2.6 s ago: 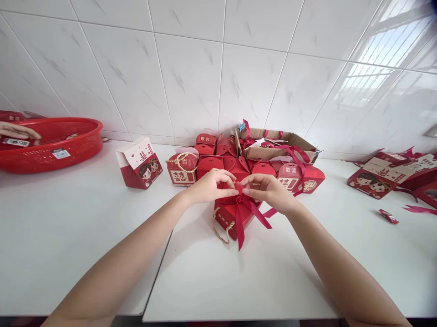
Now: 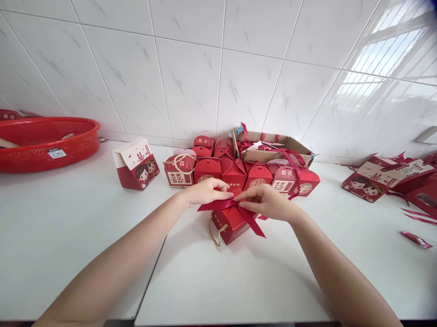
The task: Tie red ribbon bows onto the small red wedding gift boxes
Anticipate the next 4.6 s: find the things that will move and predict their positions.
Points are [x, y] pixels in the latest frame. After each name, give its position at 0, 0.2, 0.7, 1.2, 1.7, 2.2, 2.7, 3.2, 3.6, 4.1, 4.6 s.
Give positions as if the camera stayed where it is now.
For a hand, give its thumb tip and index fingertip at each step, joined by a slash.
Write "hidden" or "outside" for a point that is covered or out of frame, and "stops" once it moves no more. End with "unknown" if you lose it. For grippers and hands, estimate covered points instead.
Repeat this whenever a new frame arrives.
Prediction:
red gift box with rope handle: [232, 223] [232, 222] [232, 223] [233, 223] [235, 223] [234, 220] [235, 219] [235, 216] stops
red satin ribbon: [234, 203] [233, 202] [230, 208] [229, 206] [230, 206] [233, 201] [233, 201] [236, 197] [246, 201] [243, 203] [242, 201]
left hand: [236, 196]/[221, 198] [236, 197]/[218, 197] [235, 192]/[219, 196] [233, 190]/[220, 195] [234, 188]/[218, 194] [234, 191]/[216, 192] [233, 193]/[217, 194] [231, 188]/[226, 187] [245, 201]/[241, 201] [241, 202]/[239, 200] [240, 200]/[237, 200]
right hand: [241, 205]/[234, 205] [237, 205]/[233, 206] [236, 209]/[232, 213] [236, 208]/[233, 214] [237, 208]/[234, 213] [243, 204]/[232, 205] [249, 206]/[234, 205] [250, 194]/[238, 186] [250, 191]/[244, 189] [247, 191]/[258, 188] [252, 188]/[262, 186]

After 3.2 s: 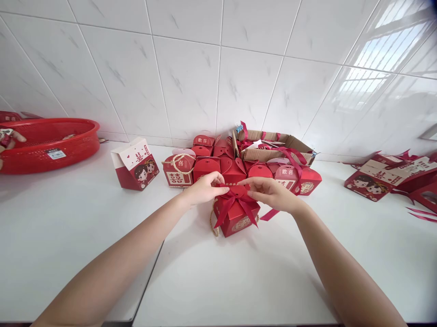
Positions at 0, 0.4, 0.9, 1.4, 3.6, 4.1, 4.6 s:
red gift box with rope handle: [235, 216] [238, 216] [238, 216] [237, 214] [355, 193] stops
red satin ribbon: [236, 196] [246, 201] [243, 203] [242, 201] [364, 183] stops
left hand: [230, 188]/[225, 187] [245, 201]/[241, 201] [241, 201]/[238, 200] [239, 200]/[236, 199] unknown
right hand: [250, 194]/[238, 186] [249, 191]/[244, 188] [247, 191]/[257, 188] [251, 188]/[262, 185] unknown

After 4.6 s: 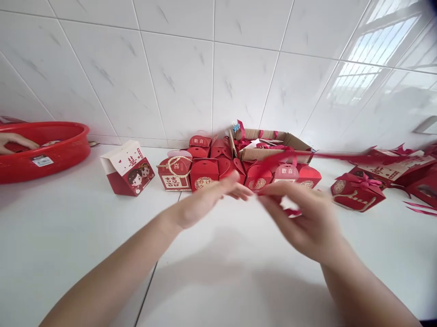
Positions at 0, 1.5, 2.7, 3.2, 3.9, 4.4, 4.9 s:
red gift box with rope handle: [175, 172] [178, 174] hidden hidden [203, 205] [211, 207] [221, 223]
red satin ribbon: hidden hidden hidden hidden [359, 247] [296, 227] [271, 231]
left hand: [239, 173]/[249, 194] [162, 177]/[168, 164] unknown

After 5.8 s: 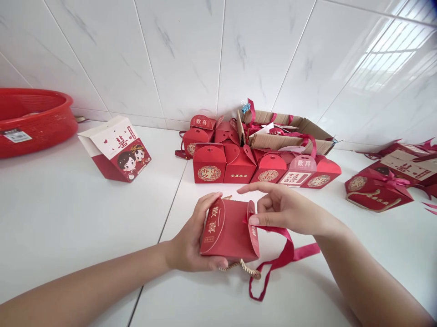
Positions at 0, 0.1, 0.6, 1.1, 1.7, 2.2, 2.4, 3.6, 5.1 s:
red gift box with rope handle: [229, 231] [230, 231] [233, 236] [235, 239] [236, 242] [237, 246] [238, 246] [237, 242] [237, 257]
red satin ribbon: [285, 253] [286, 258] [295, 261] [294, 261] [295, 267] [304, 271] [303, 272] [317, 257] [258, 256]
left hand: [228, 272]/[222, 196] [228, 272]/[222, 196] [230, 277]/[225, 199] [231, 283]/[227, 203] [233, 288]/[229, 205] [232, 292]/[231, 208] [231, 291]/[231, 207] [232, 284]/[221, 231] [220, 282]/[221, 235]
right hand: [250, 223]/[240, 200] [249, 224]/[239, 208] [261, 228]/[255, 225] [264, 228]/[251, 214] [265, 253]/[255, 237] [275, 258]/[267, 249] [279, 259]/[270, 250] [336, 179]/[327, 180] [236, 218]/[238, 217]

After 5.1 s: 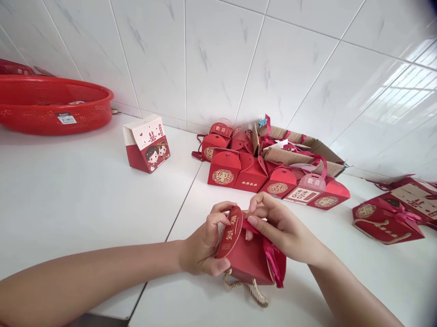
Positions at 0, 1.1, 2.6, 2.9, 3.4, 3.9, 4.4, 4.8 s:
red gift box with rope handle: [249, 252] [246, 253] [261, 247] [260, 241] [262, 223] [247, 198] [249, 204] [263, 226]
red satin ribbon: [269, 253] [262, 258] [264, 208] [262, 185] [261, 151] [248, 130] [257, 130] [265, 130]
left hand: [231, 272]/[236, 229] [222, 267]/[237, 232] unknown
right hand: [252, 216]/[253, 217] [245, 215]/[246, 214] [344, 201]/[351, 226] [374, 163]/[372, 202] [324, 139]/[310, 138] [307, 131]/[319, 107] [326, 127]/[323, 128] [355, 121]/[339, 128]

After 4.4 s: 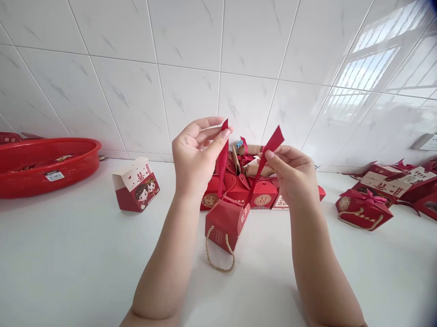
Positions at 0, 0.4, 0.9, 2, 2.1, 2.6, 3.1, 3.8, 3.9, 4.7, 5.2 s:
red gift box with rope handle: [226, 223] [233, 239] [236, 239] [240, 231] [240, 231] [240, 231] [240, 231] [240, 231] [240, 231] [240, 252] [225, 235]
red satin ribbon: [222, 164] [222, 167] [227, 171] [239, 171] [249, 171] [259, 168] [263, 169] [252, 166] [252, 166] [242, 188] [229, 219]
left hand: [233, 133]/[225, 123] [238, 128]/[223, 116] [237, 130]/[212, 111] [259, 140]/[237, 123] [270, 147]/[251, 130] [277, 161]/[254, 163] [267, 175]/[261, 173] [253, 154]/[253, 158] [256, 155]/[259, 156] [209, 165]/[207, 169] [166, 216]/[153, 224]
right hand: [268, 153]/[269, 153] [279, 149]/[275, 153] [286, 149]/[281, 151] [271, 152]/[268, 158] [265, 157]/[260, 161] [269, 152]/[258, 170] [268, 151]/[256, 157] [271, 163]/[258, 164] [274, 164]/[258, 165] [286, 181]/[272, 190] [305, 229]/[307, 242]

